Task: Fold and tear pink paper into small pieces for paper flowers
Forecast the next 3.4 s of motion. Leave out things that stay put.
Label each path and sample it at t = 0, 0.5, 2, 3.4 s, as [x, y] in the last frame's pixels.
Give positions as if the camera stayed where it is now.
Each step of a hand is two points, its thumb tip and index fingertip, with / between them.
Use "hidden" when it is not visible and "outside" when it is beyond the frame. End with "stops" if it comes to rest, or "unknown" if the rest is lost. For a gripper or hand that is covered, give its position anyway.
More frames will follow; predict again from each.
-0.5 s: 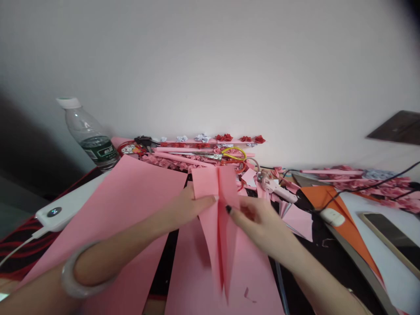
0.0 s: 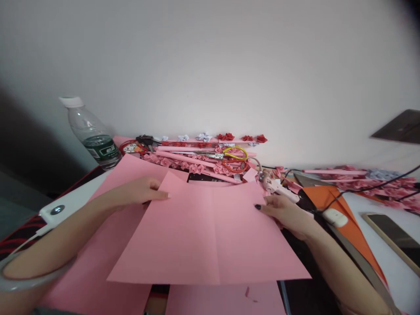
creased pink paper sheet: [213, 232] [211, 234] [208, 237] [208, 221]
left hand: [171, 195]/[162, 203] [200, 195]/[206, 186] [205, 200]/[210, 192] [204, 204]/[209, 190]

